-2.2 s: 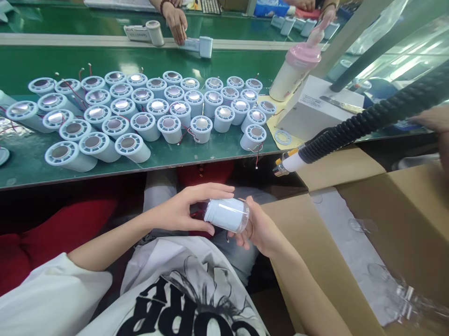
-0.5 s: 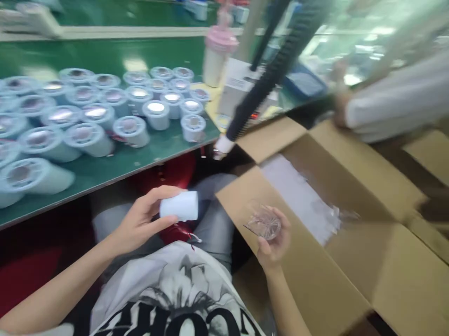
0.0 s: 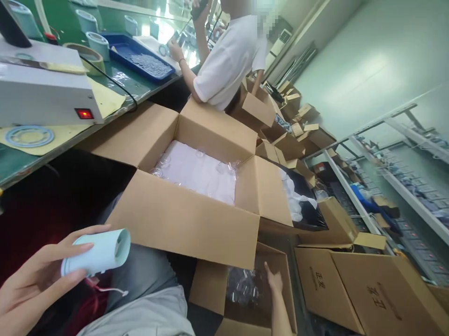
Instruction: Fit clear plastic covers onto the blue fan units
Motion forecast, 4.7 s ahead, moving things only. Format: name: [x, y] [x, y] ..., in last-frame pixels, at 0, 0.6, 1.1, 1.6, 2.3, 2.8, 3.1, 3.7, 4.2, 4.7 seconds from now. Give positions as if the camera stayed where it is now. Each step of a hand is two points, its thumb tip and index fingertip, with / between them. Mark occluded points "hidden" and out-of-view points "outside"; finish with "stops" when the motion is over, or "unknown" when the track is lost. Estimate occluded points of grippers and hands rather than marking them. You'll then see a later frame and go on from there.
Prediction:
clear plastic cover: hidden hidden [189, 192] [3, 327] outside outside outside outside outside outside

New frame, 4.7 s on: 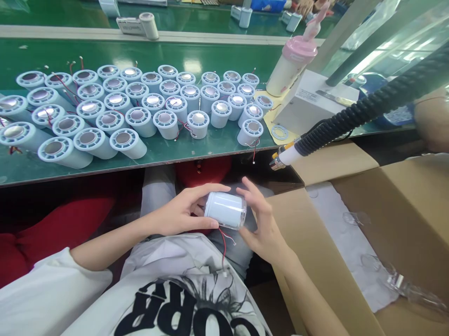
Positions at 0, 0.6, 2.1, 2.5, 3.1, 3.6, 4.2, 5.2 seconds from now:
light blue fan unit: [224, 209] [229, 212] [194, 48] stops
clear plastic cover: [228, 210] [232, 213] [194, 50] stops
light blue fan unit: [166, 124] [166, 124] [168, 150] [197, 200] [216, 194] [225, 197] [228, 207] [229, 211]
clear plastic cover: hidden hidden hidden [227, 206] [231, 203] [230, 200] [234, 209] [235, 213]
left hand: [218, 226]/[230, 191] [218, 229]/[232, 191] [170, 160]/[167, 143] [200, 188]/[207, 192] [224, 211]/[227, 181] [224, 213]/[232, 183] [220, 229]/[236, 187] [217, 228]/[237, 192]
right hand: [237, 220]/[239, 200] [233, 232]/[230, 197] unknown

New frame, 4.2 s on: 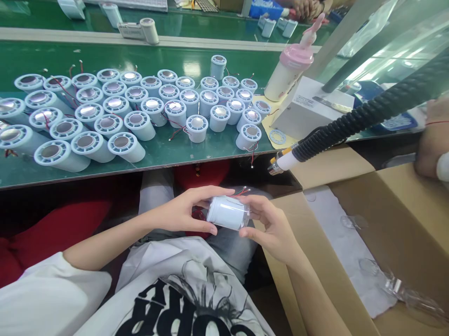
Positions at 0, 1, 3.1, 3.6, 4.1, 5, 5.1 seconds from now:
light blue fan unit: [226, 213] [227, 216] [205, 51] stops
clear plastic cover: [232, 214] [234, 218] [205, 54] stops
light blue fan unit: [196, 128] [196, 128] [196, 128] [193, 128] [202, 160] [216, 207] [219, 204]
clear plastic cover: hidden hidden hidden hidden [280, 224] [240, 199] [239, 203]
right hand: [238, 230]/[240, 203] [247, 198]/[238, 212] unknown

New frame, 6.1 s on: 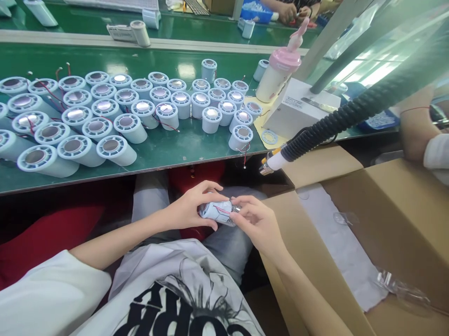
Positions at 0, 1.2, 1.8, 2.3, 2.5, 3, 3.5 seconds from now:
light blue fan unit: [217, 210] [231, 200] [243, 180] [233, 212] [235, 215] stops
clear plastic cover: [227, 213] [238, 202] [256, 182] [248, 215] [249, 218] stops
left hand: [219, 231]/[230, 201] [224, 216]/[234, 179] [243, 185]/[250, 161] [224, 234]/[252, 197] [225, 235]/[248, 194] [222, 240]/[251, 200] [221, 239]/[252, 200]
right hand: [232, 212]/[239, 225] [240, 218]/[246, 197] [252, 195]/[260, 181] [246, 234]/[251, 204] [253, 232]/[252, 205] [255, 212]/[248, 208] [259, 199]/[241, 216]

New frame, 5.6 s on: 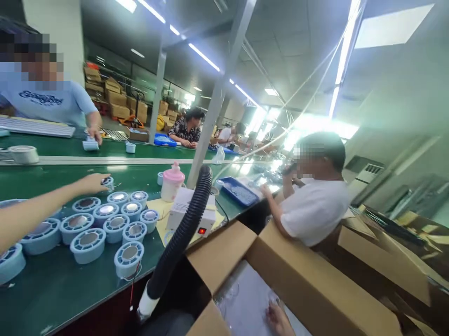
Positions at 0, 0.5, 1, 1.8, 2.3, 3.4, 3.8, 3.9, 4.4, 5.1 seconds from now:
light blue fan unit: [107, 184] [157, 192] stops
clear plastic cover: [108, 186] [158, 192] stops
light blue fan unit: [88, 245] [79, 255] outside outside outside hidden hidden hidden hidden outside
left hand: [119, 181]/[120, 179] [90, 258]/[64, 253] [30, 321]/[62, 328] outside outside unknown

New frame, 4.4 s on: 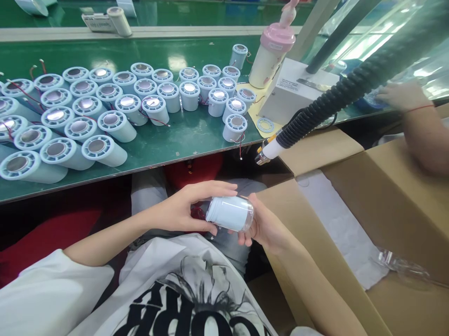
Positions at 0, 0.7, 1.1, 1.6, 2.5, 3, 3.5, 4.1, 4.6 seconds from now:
light blue fan unit: [228, 213] [252, 172] [254, 172] [255, 194] [250, 203] [211, 15] [214, 39] stops
clear plastic cover: [236, 215] [256, 176] [258, 174] [259, 197] [253, 205] [212, 19] [214, 43] stops
light blue fan unit: [235, 127] [235, 127] [235, 127] [235, 127] [235, 127] [235, 127] [235, 127] [223, 184] [215, 212]
clear plastic cover: hidden hidden hidden hidden hidden hidden [319, 188] [251, 203] [238, 205]
left hand: [215, 235]/[237, 195] [244, 182]/[251, 157] [242, 181]/[253, 158] [235, 211]/[247, 181] [229, 220]/[241, 189] [216, 23]/[202, 34] [220, 107]/[227, 91] [230, 147]/[227, 184] [233, 207]/[227, 209]
right hand: [246, 188]/[230, 214] [253, 174]/[239, 179] [251, 172]/[237, 178] [263, 185]/[236, 200] [242, 223]/[236, 193] [292, 184]/[291, 184] [329, 184]/[323, 188] [257, 216]/[244, 193] [236, 218]/[234, 214]

